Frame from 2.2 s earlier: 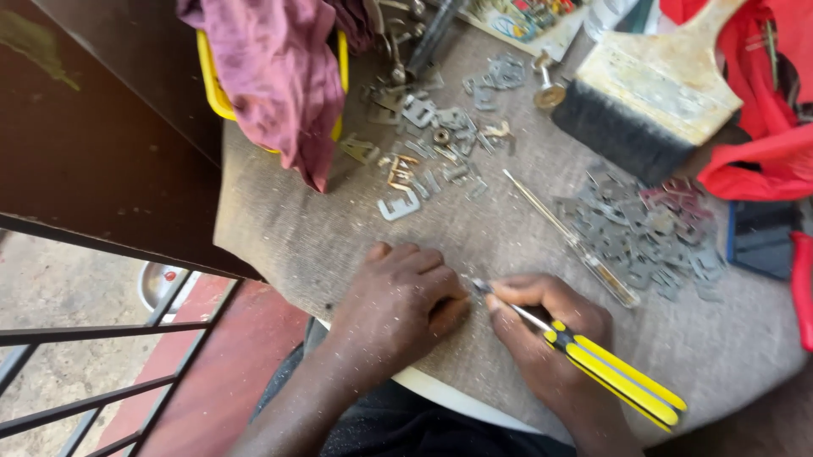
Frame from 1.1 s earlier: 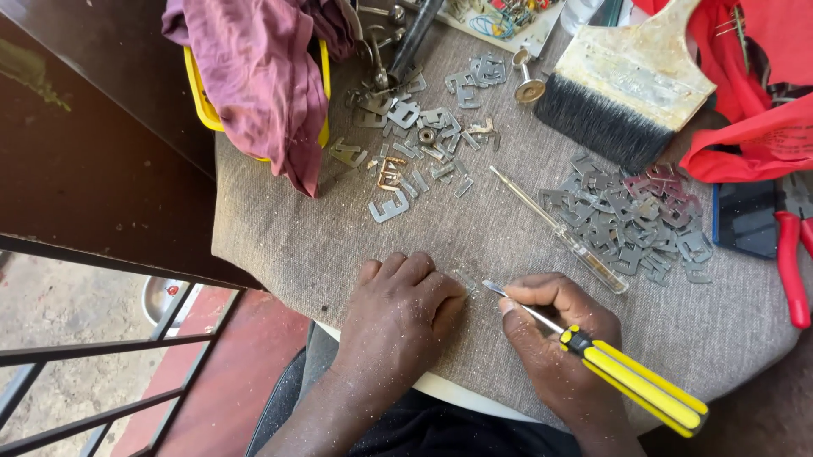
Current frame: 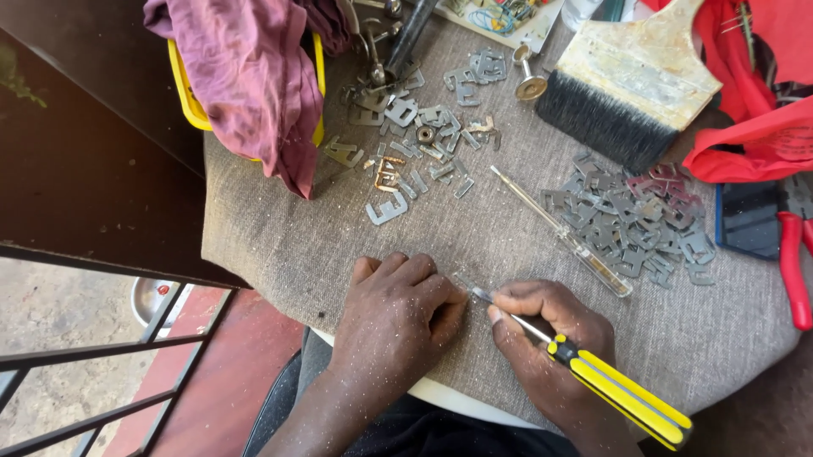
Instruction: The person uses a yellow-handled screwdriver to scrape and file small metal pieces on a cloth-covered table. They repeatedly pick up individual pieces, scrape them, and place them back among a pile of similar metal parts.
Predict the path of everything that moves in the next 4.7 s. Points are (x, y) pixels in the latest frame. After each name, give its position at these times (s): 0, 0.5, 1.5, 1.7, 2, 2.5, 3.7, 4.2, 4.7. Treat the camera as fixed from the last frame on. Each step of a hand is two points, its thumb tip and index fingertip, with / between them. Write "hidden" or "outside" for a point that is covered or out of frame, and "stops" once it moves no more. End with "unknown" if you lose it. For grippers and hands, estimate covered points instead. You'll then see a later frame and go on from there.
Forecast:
yellow-handled screwdriver: (582, 363) (572, 343) (585, 351) (573, 352) (575, 359) (568, 356) (589, 361) (582, 357) (581, 348)
flat E-shaped metal plate: (465, 286) (462, 286) (453, 296) (453, 303) (451, 301) (452, 298) (467, 283) (469, 276) (470, 275)
left hand: (454, 294)/(439, 318) (455, 301)/(444, 317) (449, 310)/(450, 305) (451, 310)/(451, 303) (444, 310)/(446, 304) (440, 310)/(452, 303) (472, 288)/(458, 280) (470, 288)/(462, 289) (472, 285)/(460, 287)
right hand: (491, 316)/(492, 306) (487, 302)/(484, 289) (490, 312)/(488, 304) (485, 313)/(482, 305) (483, 322)/(480, 317) (484, 314)/(481, 304) (497, 311)/(502, 307) (499, 301)/(503, 295) (502, 296)/(502, 289)

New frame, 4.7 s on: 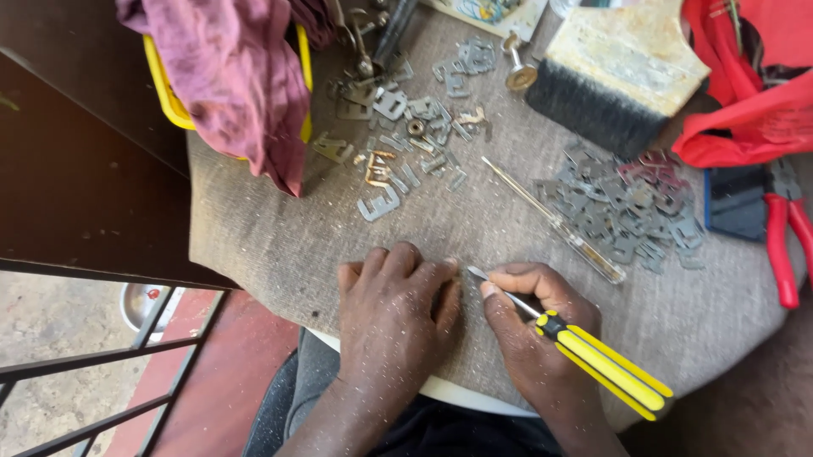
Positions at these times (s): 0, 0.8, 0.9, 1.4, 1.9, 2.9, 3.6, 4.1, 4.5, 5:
yellow-handled screwdriver: (569, 338) (653, 364) (652, 364) (642, 345) (583, 366) (586, 343) (654, 367) (645, 357) (619, 350) (596, 343)
flat E-shaped metal plate: (457, 269) (462, 285) (454, 291) (466, 286) (464, 277) (463, 278) (486, 288) (487, 289) (485, 279) (486, 276)
left hand: (459, 279)/(448, 282) (473, 311)/(467, 267) (470, 310)/(452, 278) (418, 286)/(451, 257) (462, 284)/(443, 287) (460, 288)/(441, 291) (476, 288)/(468, 300) (467, 276)/(468, 264) (488, 290)/(457, 285) (486, 282)/(456, 285)
right hand: (490, 289)/(490, 282) (566, 292)/(576, 283) (568, 294)/(576, 285) (546, 301)/(545, 293) (500, 313)/(506, 308) (502, 297)/(502, 292) (562, 296)/(573, 286) (554, 295)/(562, 285) (527, 302)/(531, 296) (517, 291)/(519, 283)

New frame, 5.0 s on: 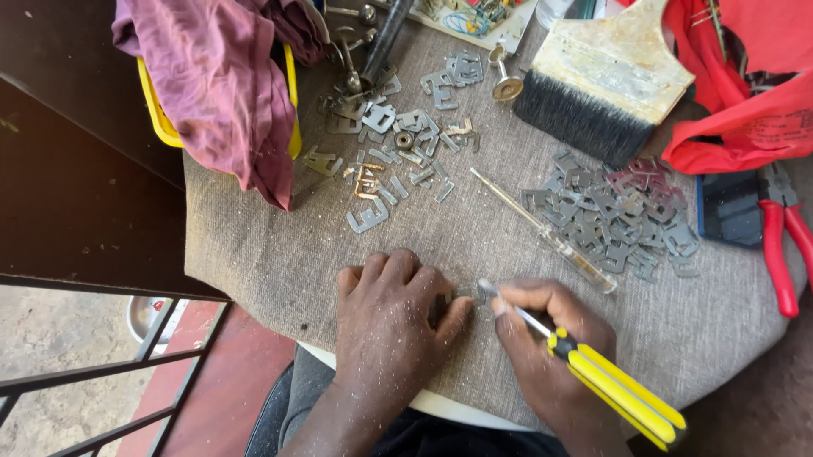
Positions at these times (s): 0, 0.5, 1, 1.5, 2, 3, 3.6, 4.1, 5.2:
yellow-handled screwdriver: (579, 359) (638, 389) (657, 390) (659, 384) (618, 349) (633, 369) (638, 370) (637, 364) (630, 365)
flat E-shaped metal plate: (467, 291) (467, 312) (499, 266) (641, 220) hidden hidden hidden hidden hidden
left hand: (468, 297)/(437, 300) (470, 325)/(443, 323) (494, 266)/(511, 255) (556, 191)/(589, 156) (344, 123)/(350, 100) (358, 132)/(413, 96) (376, 150)/(369, 155) (388, 212)/(389, 182) (334, 211)/(343, 206)
right hand: (499, 306)/(502, 297) (550, 317)/(557, 308) (594, 313)/(604, 308) (606, 316)/(616, 314) (576, 310)/(587, 300) (567, 302)/(577, 294) (569, 302)/(579, 294) (567, 295)/(575, 286) (557, 299)/(567, 289)

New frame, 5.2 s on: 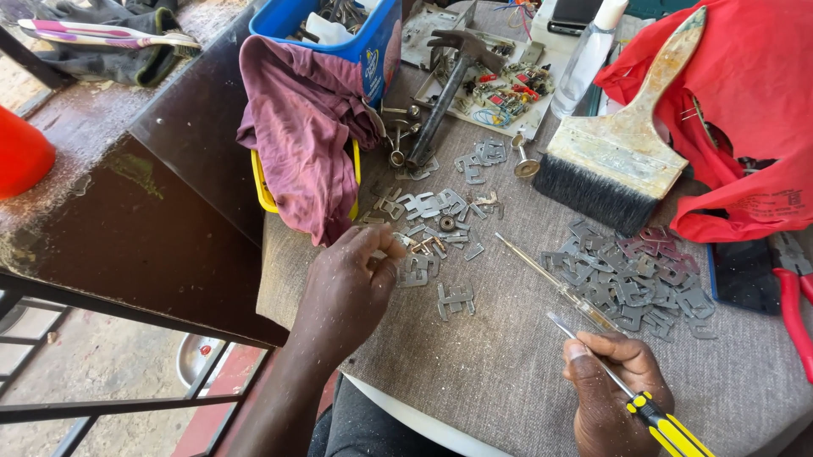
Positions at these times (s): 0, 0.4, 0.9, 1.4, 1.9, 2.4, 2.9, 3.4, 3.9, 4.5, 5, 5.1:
yellow-handled screwdriver: (645, 410) (622, 406) (607, 410) (586, 397) (579, 394) (568, 382) (584, 386) (581, 375) (573, 372) (591, 387) (584, 383) (590, 386)
flat E-shaped metal plate: (385, 254) (466, 346) (470, 335) stops
left hand: (391, 263)/(397, 260) (455, 343)/(465, 325) (456, 336)/(453, 332) (474, 335)/(465, 345) (475, 337)/(462, 352) (475, 333)/(466, 345) (472, 333)/(459, 347) (472, 333)/(461, 346) (475, 334)/(467, 341) (470, 334)/(461, 328) (468, 328)/(460, 339) (465, 327)/(456, 338)
right hand: (576, 347)/(586, 339) (540, 353)/(545, 347) (524, 366)/(526, 357) (510, 353)/(514, 349) (507, 351)/(507, 347) (494, 342)/(498, 337) (508, 345)/(510, 342) (504, 339)/(504, 335) (502, 334)/(502, 328) (513, 347)/(515, 346) (503, 347)/(503, 345) (508, 349)/(507, 348)

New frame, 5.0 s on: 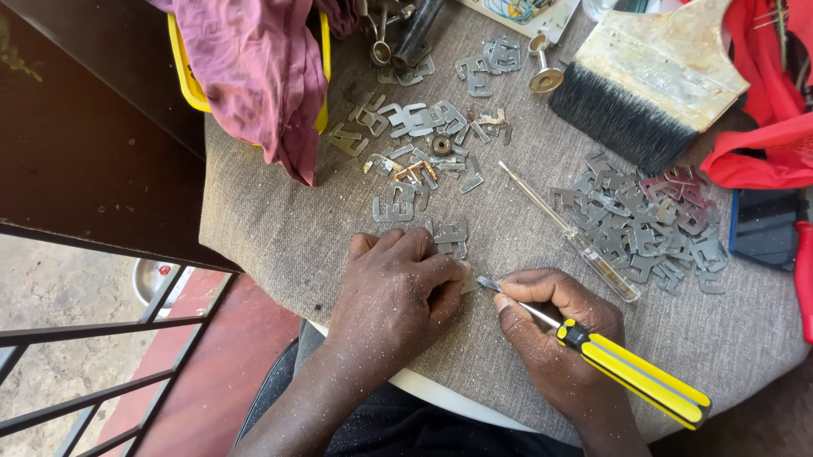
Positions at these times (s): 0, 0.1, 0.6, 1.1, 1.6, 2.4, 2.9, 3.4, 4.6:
yellow-handled screwdriver: (592, 347) (599, 351) (600, 344) (592, 341) (647, 352) (580, 346) (582, 358) (582, 338) (584, 359)
left hand: (461, 277)/(450, 289) (457, 276)/(445, 288) (457, 278)/(444, 288) (454, 278)/(441, 291) (457, 275)/(457, 275) (453, 281)/(440, 290) (448, 283)/(435, 291) (453, 282)/(438, 287) (476, 296)/(468, 291)
right hand: (499, 300)/(499, 298) (505, 303)/(504, 301) (505, 301)/(504, 297) (500, 299)/(497, 293) (546, 287)/(554, 284) (489, 305)/(492, 299) (491, 308)/(496, 305) (491, 299)/(490, 287) (503, 308)/(507, 302)

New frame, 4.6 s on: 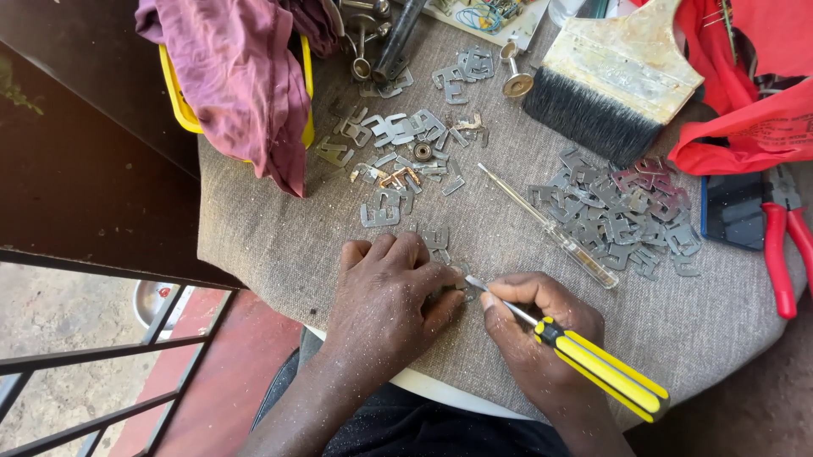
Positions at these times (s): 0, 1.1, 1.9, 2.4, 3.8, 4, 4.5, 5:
yellow-handled screwdriver: (565, 344) (603, 327) (604, 325) (602, 321) (612, 326) (645, 342) (630, 356) (586, 347)
left hand: (460, 291)/(453, 287) (467, 296)/(462, 281) (465, 294)/(459, 280) (465, 289)/(459, 283) (460, 292)/(455, 285) (454, 293)/(447, 287) (473, 299)/(440, 294) (467, 295)/(452, 309)
right hand: (487, 301)/(491, 295) (507, 315)/(509, 311) (507, 313)/(510, 310) (505, 312)/(504, 305) (510, 308)/(512, 307) (544, 298)/(546, 292) (537, 311)/(538, 299) (503, 307)/(505, 299)

